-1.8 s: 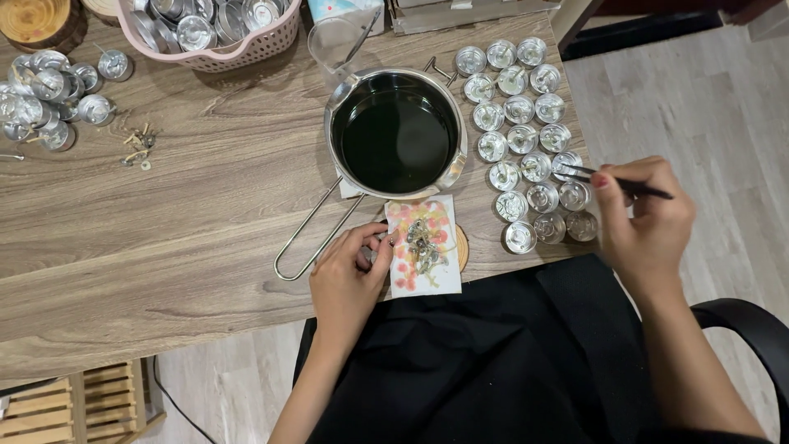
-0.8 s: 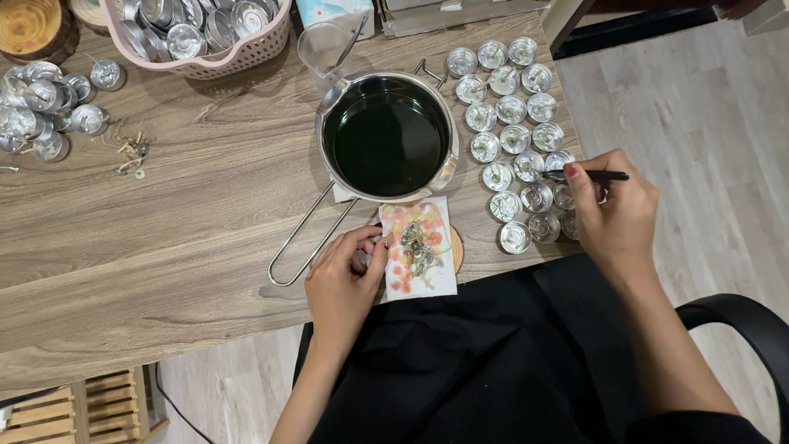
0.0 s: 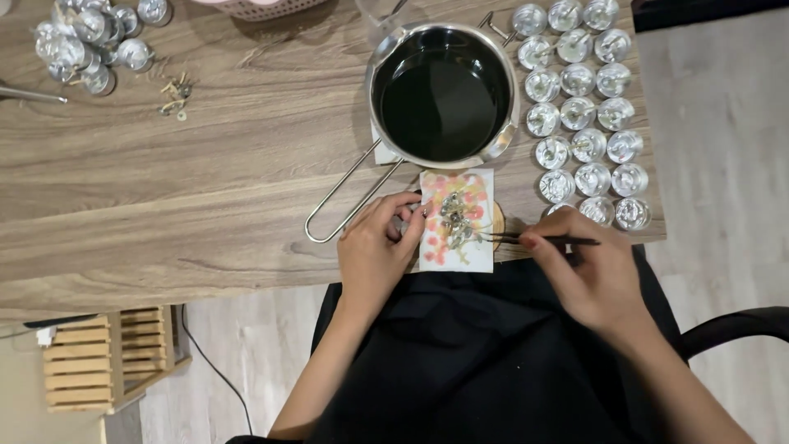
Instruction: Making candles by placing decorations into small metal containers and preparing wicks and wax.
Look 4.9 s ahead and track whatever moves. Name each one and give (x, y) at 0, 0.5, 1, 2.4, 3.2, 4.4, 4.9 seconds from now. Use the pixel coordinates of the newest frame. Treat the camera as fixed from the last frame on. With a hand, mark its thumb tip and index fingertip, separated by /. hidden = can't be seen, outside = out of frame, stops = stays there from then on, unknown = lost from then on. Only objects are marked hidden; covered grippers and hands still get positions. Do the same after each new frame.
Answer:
black tweezers: (540, 239) (541, 253) (560, 253) (548, 244) (545, 103) (690, 177) (697, 179)
short wick with metal base: hidden (495, 245) (497, 243) (483, 234) (479, 103) (625, 148) (618, 147)
right hand: (536, 239)/(534, 237) (526, 254)/(529, 247) (554, 256)/(554, 251) (538, 247)/(544, 244) (530, 96)/(533, 97) (682, 164)/(684, 178) (686, 172)/(687, 184)

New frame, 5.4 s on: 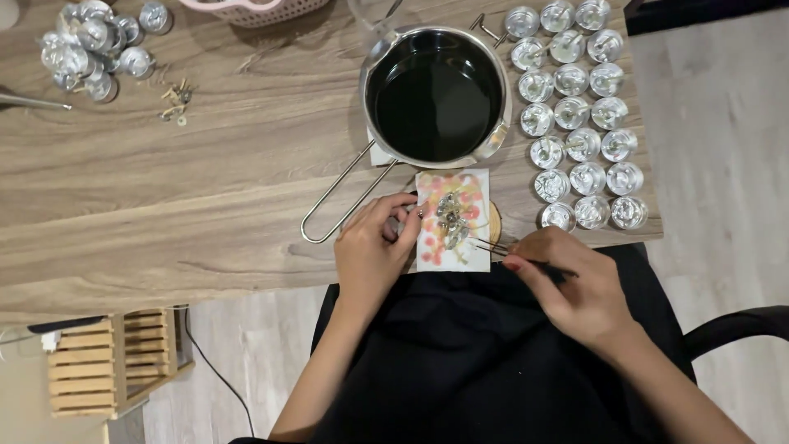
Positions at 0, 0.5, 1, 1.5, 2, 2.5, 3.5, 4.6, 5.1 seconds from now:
black tweezers: (524, 259) (492, 273) (511, 266) (514, 271) (534, 266) (543, 101) (617, 101) (624, 205) (533, 227)
short wick with metal base: hidden hidden (464, 250) (463, 257) (464, 261) (467, 112) (507, 104) (547, 187) (548, 189)
right hand: (513, 263)/(518, 255) (483, 294)/(484, 273) (505, 276)/(503, 270) (508, 277)/(515, 269) (519, 272)/(525, 271) (526, 101)/(532, 102) (596, 91)/(602, 104) (614, 196)/(618, 203) (523, 228)/(525, 220)

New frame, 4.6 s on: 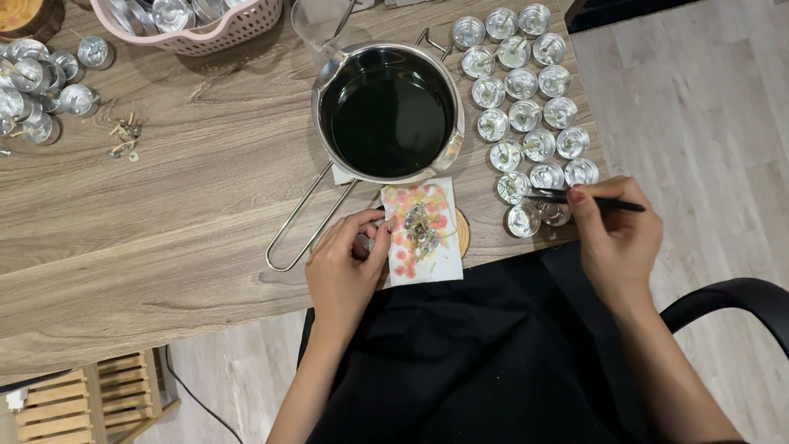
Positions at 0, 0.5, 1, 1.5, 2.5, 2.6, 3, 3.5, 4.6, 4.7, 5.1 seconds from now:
black tweezers: (587, 200) (504, 228) (500, 249) (481, 262) (485, 113) (480, 117) (500, 106) (641, 186) (645, 211) (604, 226) (484, 258)
short wick with metal base: hidden hidden hidden (427, 246) (425, 128) (423, 130) (422, 118) (556, 167) (548, 181) stops
right hand: (577, 192)/(582, 198) (493, 230)/(495, 222) (497, 254)/(495, 246) (474, 270)/(475, 255) (470, 110)/(482, 114) (464, 114)/(478, 117) (479, 104)/(490, 111) (630, 179)/(637, 192) (629, 197)/(636, 205) (580, 214)/(588, 218) (470, 255)/(479, 253)

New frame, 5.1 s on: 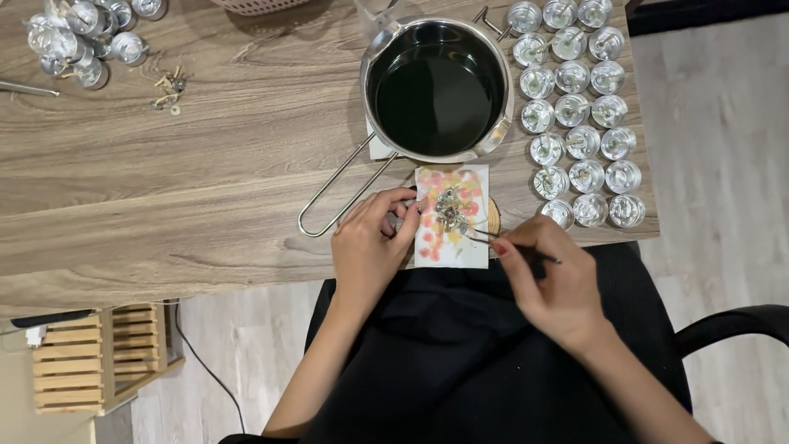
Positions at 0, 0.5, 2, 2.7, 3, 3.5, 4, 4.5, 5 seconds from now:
black tweezers: (514, 248) (503, 257) (594, 141) (531, 89) (547, 81) (726, 157) (691, 199) (714, 209) (526, 246)
short wick with metal base: hidden (462, 220) (490, 129) (461, 103) (466, 95) (628, 134) (626, 172) stops
right hand: (499, 243)/(509, 242) (491, 253)/(501, 257) (581, 130)/(588, 141) (514, 85)/(521, 95) (532, 71)/(536, 83) (723, 140)/(724, 162) (694, 186)/(690, 200) (724, 196)/(718, 212) (517, 254)/(517, 235)

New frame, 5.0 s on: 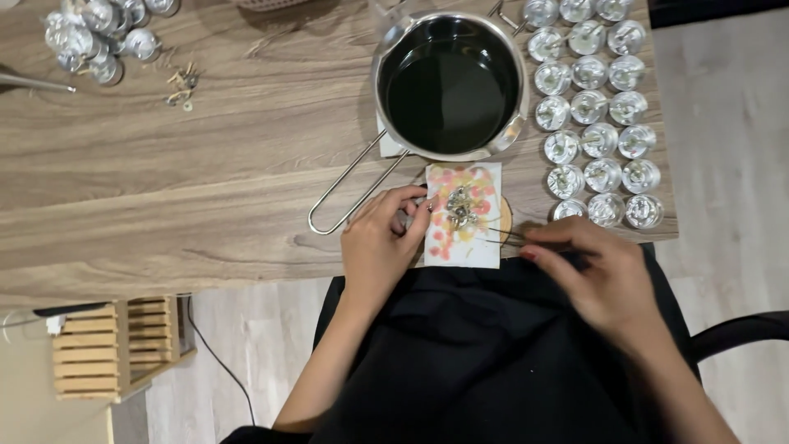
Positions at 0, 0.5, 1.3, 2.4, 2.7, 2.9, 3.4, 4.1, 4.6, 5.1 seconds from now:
black tweezers: (540, 244) (511, 247) (603, 103) (706, 203) (645, 230) (641, 228) (721, 183) (539, 204) (522, 203) (528, 202)
short wick with metal base: hidden (469, 220) (497, 112) (609, 176) (576, 210) stops
right hand: (531, 252)/(531, 233) (502, 259)/(505, 242) (593, 95)/(595, 104) (692, 188)/(690, 196) (637, 221)/(637, 222) (631, 218)/(634, 219) (711, 168)/(714, 178) (528, 203)/(532, 204) (512, 192)/(519, 207) (520, 195)/(524, 203)

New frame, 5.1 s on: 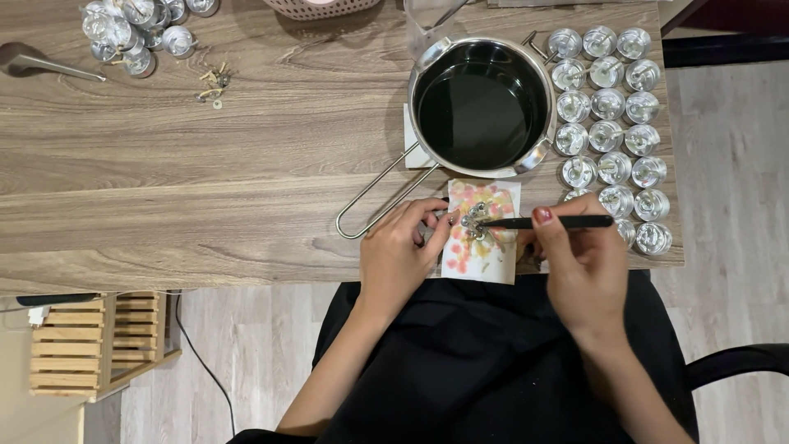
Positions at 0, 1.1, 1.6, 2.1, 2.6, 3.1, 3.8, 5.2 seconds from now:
black tweezers: (546, 222) (586, 103) (732, 150) (696, 244) (705, 250) (715, 225) (538, 257) (566, 111)
short wick with metal base: (470, 222) (512, 119) (609, 151) (627, 221) (625, 224) (620, 232) (620, 232) hidden
short wick with metal base: hidden hidden hidden hidden hidden hidden (479, 234) (487, 118)
right hand: (540, 214)/(542, 222) (573, 90)/(579, 108) (735, 130)/(733, 153) (700, 230)/(692, 248) (709, 235)/(702, 253) (715, 211)/(719, 219) (535, 261)/(539, 251) (565, 105)/(566, 106)

